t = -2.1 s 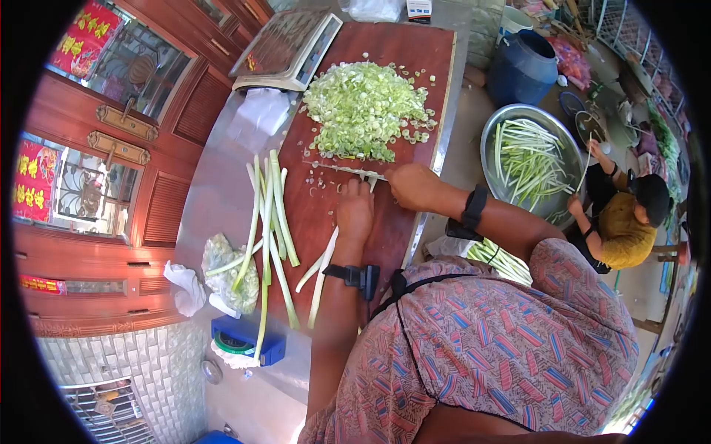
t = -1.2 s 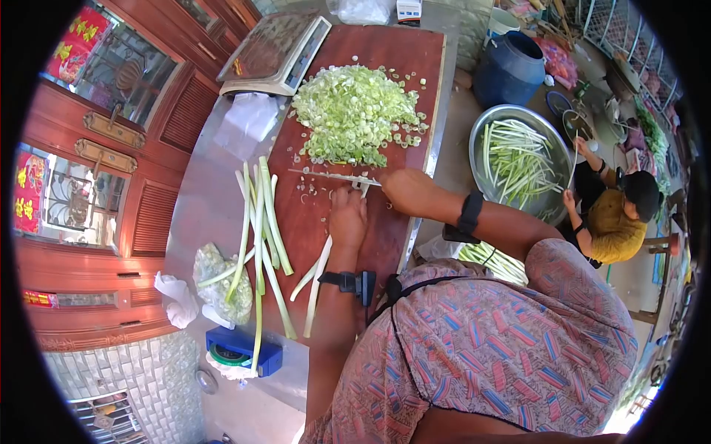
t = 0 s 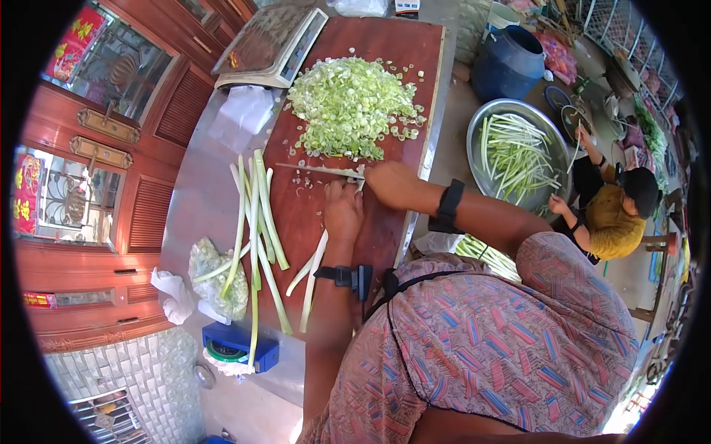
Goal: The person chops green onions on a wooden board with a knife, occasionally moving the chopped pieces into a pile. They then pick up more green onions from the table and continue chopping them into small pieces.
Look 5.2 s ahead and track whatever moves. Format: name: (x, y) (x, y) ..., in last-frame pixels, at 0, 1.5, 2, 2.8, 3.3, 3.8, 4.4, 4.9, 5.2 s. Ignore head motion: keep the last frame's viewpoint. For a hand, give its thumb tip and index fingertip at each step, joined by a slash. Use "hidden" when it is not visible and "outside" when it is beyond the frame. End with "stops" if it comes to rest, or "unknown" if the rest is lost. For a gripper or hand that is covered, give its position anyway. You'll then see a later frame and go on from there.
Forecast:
kitchen knife: (325, 170) (329, 179) (342, 182) (337, 167) (340, 186) (338, 180) (326, 167) (337, 190) (324, 169)
right hand: (377, 185)/(377, 183) (380, 193)/(381, 192) (402, 200)/(401, 197) (388, 189)/(387, 186) (397, 205)/(398, 202) (396, 201)/(395, 198) (374, 190)/(376, 189) (394, 207)/(395, 204) (373, 191)/(372, 189)

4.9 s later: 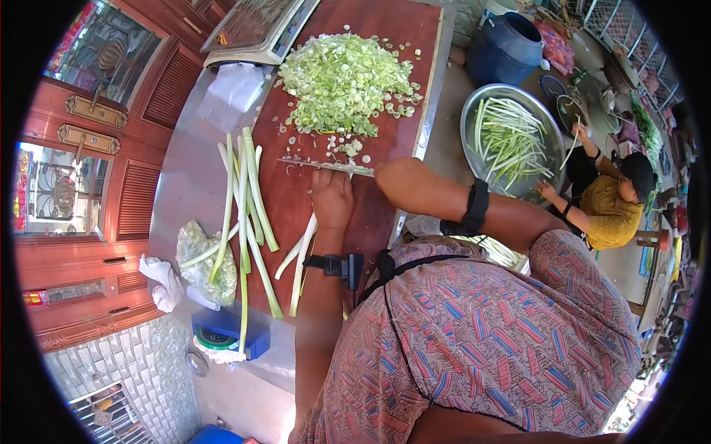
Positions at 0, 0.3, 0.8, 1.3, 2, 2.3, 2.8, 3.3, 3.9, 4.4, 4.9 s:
kitchen knife: (330, 166) (316, 146) (327, 166) (325, 155) (318, 146) (334, 166) (312, 154) (334, 167) (319, 158) (316, 166) (330, 169)
right hand: (389, 184)/(390, 182) (367, 169)/(365, 167) (386, 183)/(387, 180) (383, 175)/(383, 172) (362, 169)/(366, 167) (398, 187)/(396, 184) (362, 172)/(364, 171) (397, 188)/(398, 186) (379, 179)/(378, 175) (375, 185)/(375, 183) (392, 189)/(392, 186)

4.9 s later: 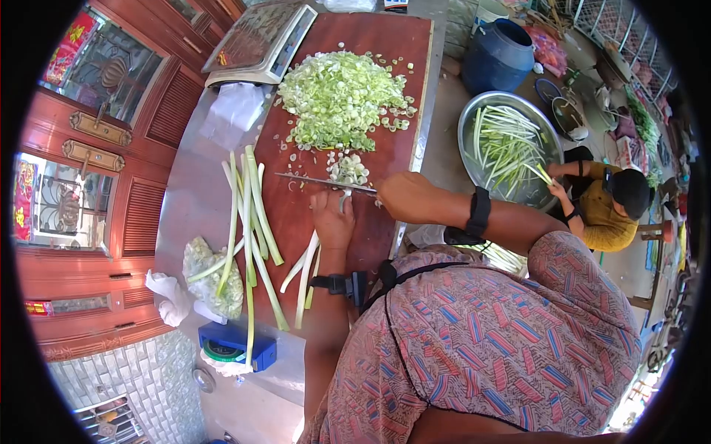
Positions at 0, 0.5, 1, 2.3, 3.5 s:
kitchen knife: (330, 183) (313, 177) (323, 175) (327, 181) (319, 160)
right hand: (390, 201)/(390, 197) (364, 197)/(363, 194) (384, 193)/(385, 192) (386, 198)/(387, 194) (362, 184)/(365, 181)

